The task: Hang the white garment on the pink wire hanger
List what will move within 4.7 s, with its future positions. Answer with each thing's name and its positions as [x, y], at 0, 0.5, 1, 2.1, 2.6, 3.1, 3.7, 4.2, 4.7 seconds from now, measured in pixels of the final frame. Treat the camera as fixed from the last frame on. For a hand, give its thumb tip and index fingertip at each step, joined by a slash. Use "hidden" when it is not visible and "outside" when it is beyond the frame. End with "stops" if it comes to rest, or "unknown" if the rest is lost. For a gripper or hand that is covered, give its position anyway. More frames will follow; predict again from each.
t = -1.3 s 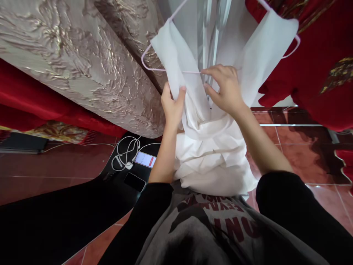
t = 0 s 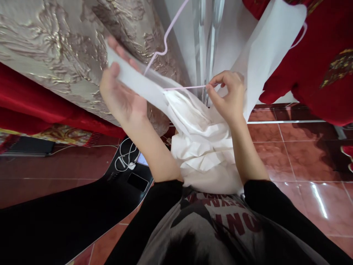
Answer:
white garment: [205, 134] [204, 134] [207, 135] [210, 135] [213, 137] [206, 135] [199, 138] stops
pink wire hanger: [216, 83] [206, 83] [208, 82] [211, 85] [216, 81] [216, 82] [220, 87] [222, 86] [216, 88]
left hand: [122, 66]/[116, 47] [153, 82]/[159, 81] [154, 85]/[159, 84] [153, 82]/[158, 84] [159, 84]/[163, 84] [165, 86]/[167, 86] [113, 43]/[139, 60] [134, 14]/[161, 46] [162, 54]/[155, 54]
right hand: [207, 86]/[211, 89] [207, 91]/[204, 87] unknown

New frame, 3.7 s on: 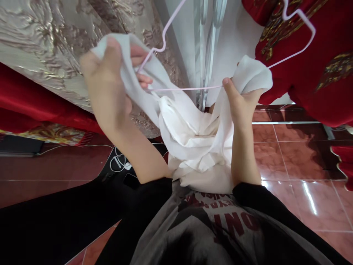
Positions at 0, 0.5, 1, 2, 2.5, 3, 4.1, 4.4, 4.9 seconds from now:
white garment: [200, 138] [200, 136] [199, 137] [211, 137] [212, 136] [213, 134] [213, 134] [212, 135] [215, 137]
pink wire hanger: [221, 86] [223, 85] [217, 87] [217, 81] [209, 84] [207, 85] [218, 82] [215, 83] [214, 86]
left hand: [112, 37]/[140, 55] [136, 7]/[162, 42] [164, 50]/[156, 51] [151, 79]/[160, 87] [143, 74]/[150, 84] [146, 78]/[152, 87] [155, 77]/[159, 82] [157, 83]/[161, 82] [174, 96]/[168, 90]
right hand: [226, 80]/[234, 71] [230, 77]/[236, 60] [228, 81]/[224, 67] [271, 79]/[266, 75] [297, 33]/[300, 41] [305, 23]/[303, 30] [239, 70]/[230, 68] [206, 87]/[203, 88] [209, 86]/[207, 92]

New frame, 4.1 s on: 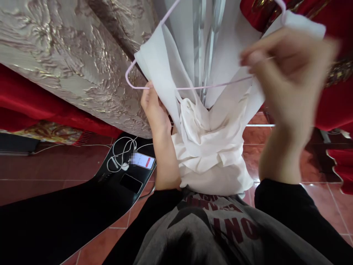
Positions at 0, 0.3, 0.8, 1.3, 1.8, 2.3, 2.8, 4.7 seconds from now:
pink wire hanger: [215, 85] [212, 86] [211, 89] [212, 88] [213, 86] [213, 87] [208, 83] [222, 86]
left hand: [152, 79]/[157, 83] [154, 85]/[159, 84] [172, 97]/[166, 92] [177, 86]/[176, 81] [124, 44]/[138, 20] [140, 95]/[143, 83] [156, 83]/[162, 81] [167, 88]/[170, 83]
right hand: [234, 74]/[225, 72] [203, 89]/[201, 90] [205, 89]/[204, 94] [207, 88]/[205, 94] [209, 86]/[209, 92] [208, 87]/[208, 92] [262, 86]/[298, 65] [228, 77]/[225, 83]

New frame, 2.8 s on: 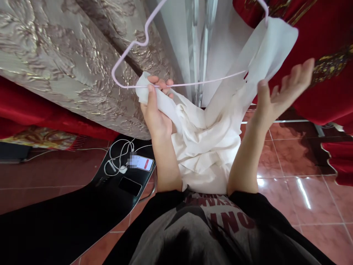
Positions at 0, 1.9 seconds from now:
pink wire hanger: [203, 82] [217, 84]
left hand: [150, 84]/[157, 82] [162, 88]/[165, 83]
right hand: [256, 84]/[289, 62] [222, 75]/[220, 82]

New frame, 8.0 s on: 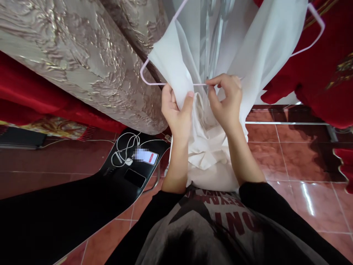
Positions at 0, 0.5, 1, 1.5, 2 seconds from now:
left hand: [193, 91]/[176, 78] [185, 91]/[179, 86] [192, 93]/[184, 86] [181, 61]/[177, 59] [156, 89]/[141, 75]

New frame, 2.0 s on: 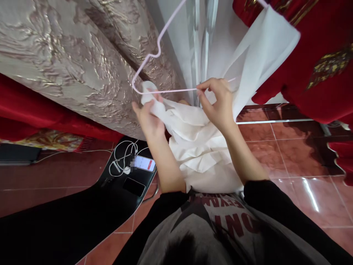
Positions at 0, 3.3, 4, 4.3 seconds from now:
pink wire hanger: [212, 87] [202, 87] [210, 87] [221, 85]
left hand: [151, 98]/[135, 86] [165, 84]/[168, 80] [179, 94]/[171, 83] [144, 99]/[127, 83]

